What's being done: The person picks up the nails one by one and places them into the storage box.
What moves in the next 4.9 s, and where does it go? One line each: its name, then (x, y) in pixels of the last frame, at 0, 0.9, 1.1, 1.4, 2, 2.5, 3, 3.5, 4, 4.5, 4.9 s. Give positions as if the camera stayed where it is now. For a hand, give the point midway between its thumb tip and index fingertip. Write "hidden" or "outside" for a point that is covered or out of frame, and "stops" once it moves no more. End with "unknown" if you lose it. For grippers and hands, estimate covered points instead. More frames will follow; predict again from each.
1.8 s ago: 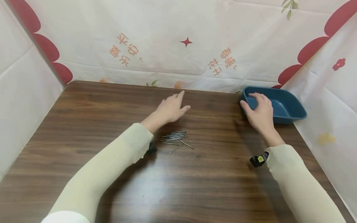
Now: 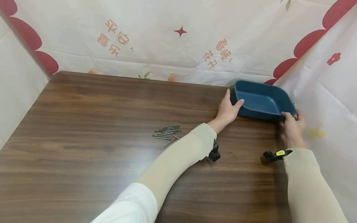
blue plastic storage box: (263, 101) (229, 96) (223, 95) (214, 95) (192, 92) (173, 90) stops
left hand: (241, 93) (208, 89) (203, 89) (194, 88) (169, 86) (149, 85) (150, 87) stops
right hand: (295, 110) (260, 103) (255, 103) (247, 101) (222, 99) (205, 96) (204, 97) stops

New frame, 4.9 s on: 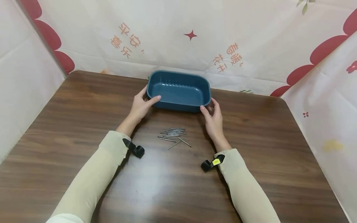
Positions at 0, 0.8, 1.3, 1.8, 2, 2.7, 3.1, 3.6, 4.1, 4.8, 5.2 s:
thin steel nail: hidden hidden hidden hidden hidden hidden (176, 125) (178, 123) (179, 121) (182, 118) (185, 115)
thin steel nail: hidden hidden hidden hidden hidden hidden (174, 128) (177, 126) (179, 123) stops
right hand: (212, 103) (215, 103) (209, 103) (189, 117) (184, 121) (182, 127) (183, 126) (186, 125) (186, 122) (186, 118) (188, 116)

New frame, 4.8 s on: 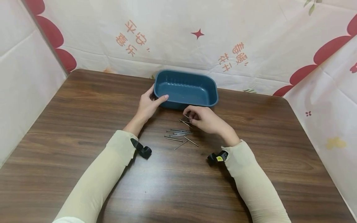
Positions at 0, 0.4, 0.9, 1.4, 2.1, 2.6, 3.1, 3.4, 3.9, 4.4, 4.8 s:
thin steel nail: (188, 117) (192, 114) (197, 103) (198, 91) (194, 84) (192, 85) (191, 87) stops
right hand: (193, 117) (195, 116) (200, 104) (200, 90) (197, 82) (196, 84) (195, 86) (195, 86) (197, 82) (195, 94) (192, 106)

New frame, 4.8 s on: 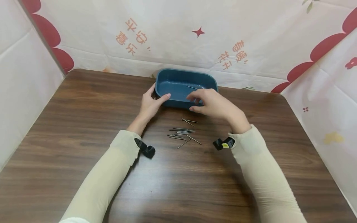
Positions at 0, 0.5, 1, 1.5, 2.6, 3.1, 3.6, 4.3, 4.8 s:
thin steel nail: (189, 123) (189, 123) (187, 121) (186, 120) (187, 118) (187, 118) (188, 116) (195, 113) (196, 102)
right hand: (194, 105) (193, 117) (192, 120) (192, 120) (192, 118) (193, 117) (194, 117) (200, 114) (200, 103)

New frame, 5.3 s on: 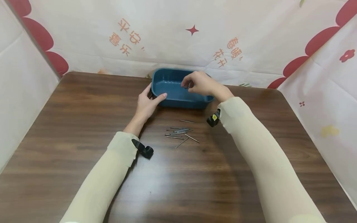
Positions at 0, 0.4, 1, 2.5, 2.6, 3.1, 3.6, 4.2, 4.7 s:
right hand: (191, 89) (187, 85) (185, 84) (188, 84) (189, 85) (192, 96) (191, 109) (191, 116) (190, 118)

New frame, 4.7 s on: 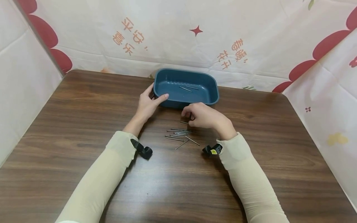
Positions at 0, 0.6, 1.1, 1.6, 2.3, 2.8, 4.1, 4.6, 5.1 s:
thin steel nail: (185, 123) (185, 123) (185, 121) (184, 119) (184, 119) (185, 119) (184, 119) (184, 112) (186, 100)
right hand: (192, 119) (191, 121) (191, 121) (192, 121) (190, 120) (191, 120) (189, 118) (189, 113) (191, 100)

